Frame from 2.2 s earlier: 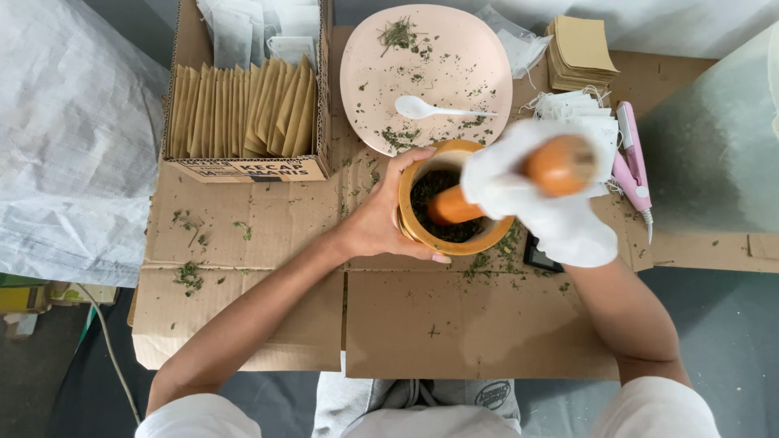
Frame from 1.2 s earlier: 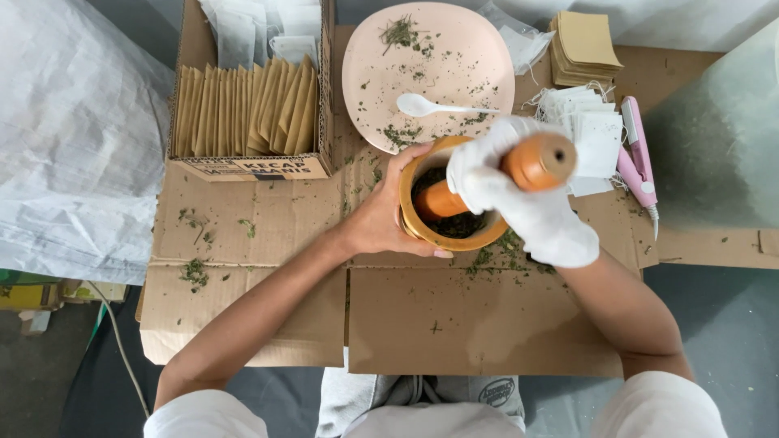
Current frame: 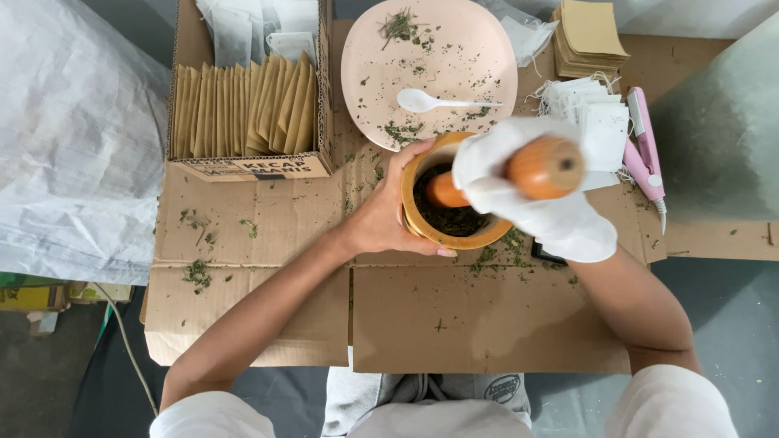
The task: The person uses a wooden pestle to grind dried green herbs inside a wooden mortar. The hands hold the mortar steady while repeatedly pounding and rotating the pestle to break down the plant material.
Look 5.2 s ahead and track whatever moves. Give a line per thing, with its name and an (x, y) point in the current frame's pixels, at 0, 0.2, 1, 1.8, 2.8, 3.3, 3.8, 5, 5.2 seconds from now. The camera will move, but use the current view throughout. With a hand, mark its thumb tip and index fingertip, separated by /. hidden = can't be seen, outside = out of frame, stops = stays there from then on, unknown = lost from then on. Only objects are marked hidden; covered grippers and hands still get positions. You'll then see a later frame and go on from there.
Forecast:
wooden pestle: (509, 178) (491, 176) (498, 167) (471, 179) (481, 170) (472, 171) (488, 158) (491, 199) (477, 194)
right hand: (453, 187)/(463, 185) (458, 175)/(473, 182) (465, 159)/(475, 162) (424, 176)/(443, 184) (429, 164)/(453, 173) (434, 164)/(457, 163) (444, 150)/(464, 147) (439, 207)/(453, 203) (440, 213)/(453, 200)

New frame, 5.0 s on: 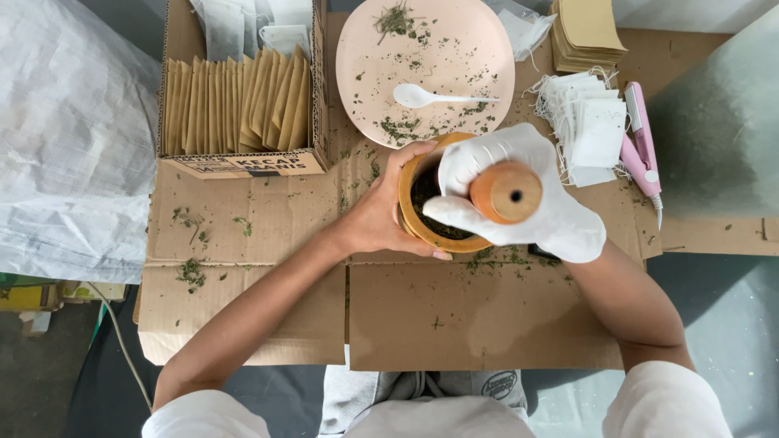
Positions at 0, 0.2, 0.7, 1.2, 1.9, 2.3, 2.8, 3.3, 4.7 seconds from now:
wooden pestle: (491, 195) (476, 189) (489, 169) (504, 151) (501, 154) (497, 153) (498, 151) (493, 181) (479, 160)
right hand: (437, 203)/(452, 199) (439, 209)/(451, 196) (444, 174)/(452, 169) (445, 157)/(460, 156) (505, 115)/(509, 117) (441, 140)/(466, 155) (455, 139)/(474, 145) (442, 176)/(456, 169) (425, 175)/(434, 172)

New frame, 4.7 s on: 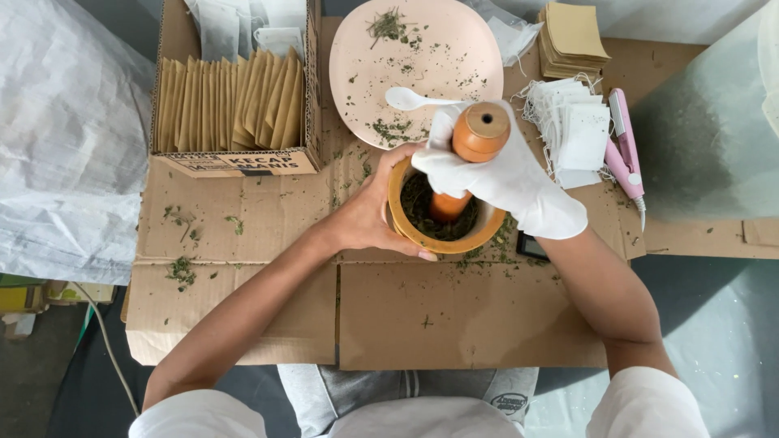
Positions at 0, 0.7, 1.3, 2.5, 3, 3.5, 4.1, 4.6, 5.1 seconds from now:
wooden pestle: (469, 162) (497, 167) (478, 196) (477, 178) (484, 162) (481, 175) (483, 159) (511, 140) (488, 169)
right hand: (417, 176)/(425, 173) (511, 101)/(527, 131) (430, 198)/(447, 204) (433, 181)/(448, 177) (442, 167)/(455, 158) (446, 210)/(456, 196) (455, 150)/(460, 148) (486, 124)/(518, 98) (473, 162)/(491, 148)

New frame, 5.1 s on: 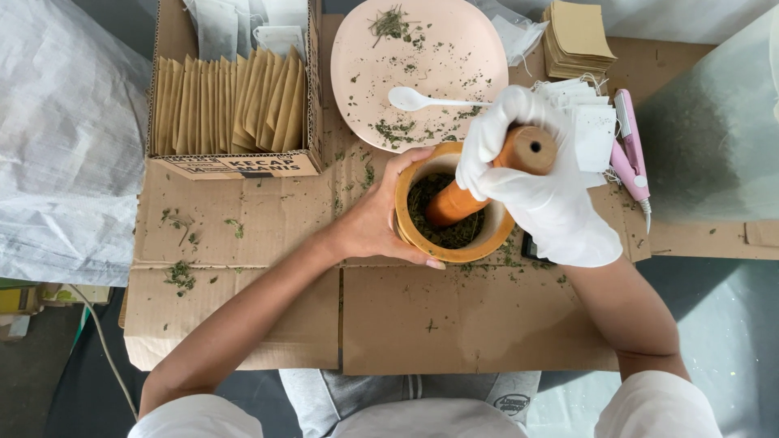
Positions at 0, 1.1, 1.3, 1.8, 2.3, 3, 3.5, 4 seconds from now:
wooden pestle: (493, 175) (485, 173) (496, 179) (484, 182) (486, 172) (472, 189) (474, 182) (479, 168)
right hand: (477, 168)/(496, 154) (458, 221)/(470, 187) (455, 212)/(470, 190) (450, 178)/(468, 174) (439, 165)/(455, 172) (429, 186)/(444, 187) (428, 189)/(441, 186) (429, 178)/(439, 178)

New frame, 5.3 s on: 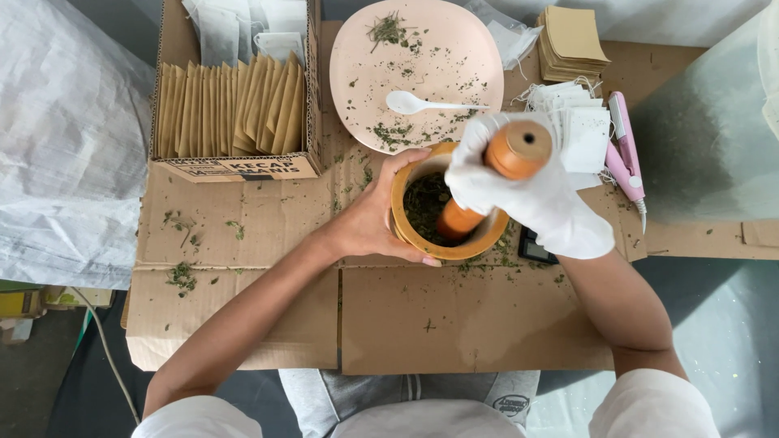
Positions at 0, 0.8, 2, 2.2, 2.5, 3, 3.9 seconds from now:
wooden pestle: (494, 179) (510, 176) (478, 183) (480, 171) (485, 160) (482, 161) (498, 161)
right hand: (435, 165)/(457, 167) (473, 165)/(485, 164) (435, 183)/(445, 182) (432, 165)/(447, 169) (443, 147)/(452, 158) (451, 141)/(457, 149) (461, 146)/(469, 152)

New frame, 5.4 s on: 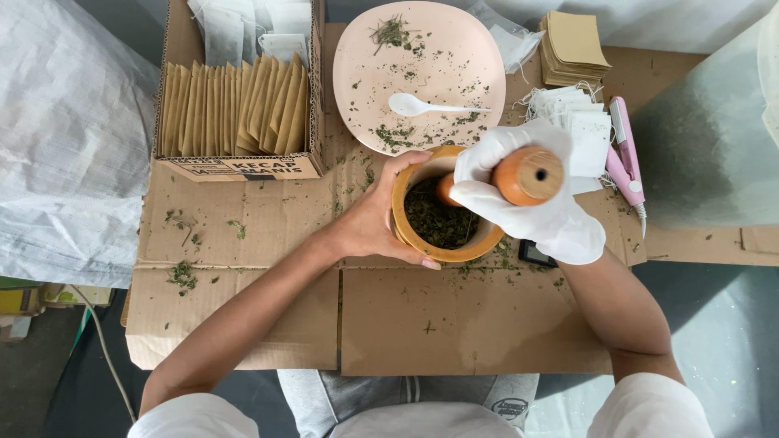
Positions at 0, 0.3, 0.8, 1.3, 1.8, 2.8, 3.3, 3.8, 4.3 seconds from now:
wooden pestle: (503, 181) (482, 180) (502, 156) (511, 177) (507, 196) (496, 168) (488, 155) (481, 170) (469, 203)
right hand: (450, 190)/(465, 187) (448, 176)/(458, 174) (484, 123)/(489, 143) (503, 131)/(510, 157) (454, 193)/(475, 198) (457, 158)/(482, 155) (455, 126)/(468, 133) (463, 118)/(487, 145) (424, 211)/(442, 200)

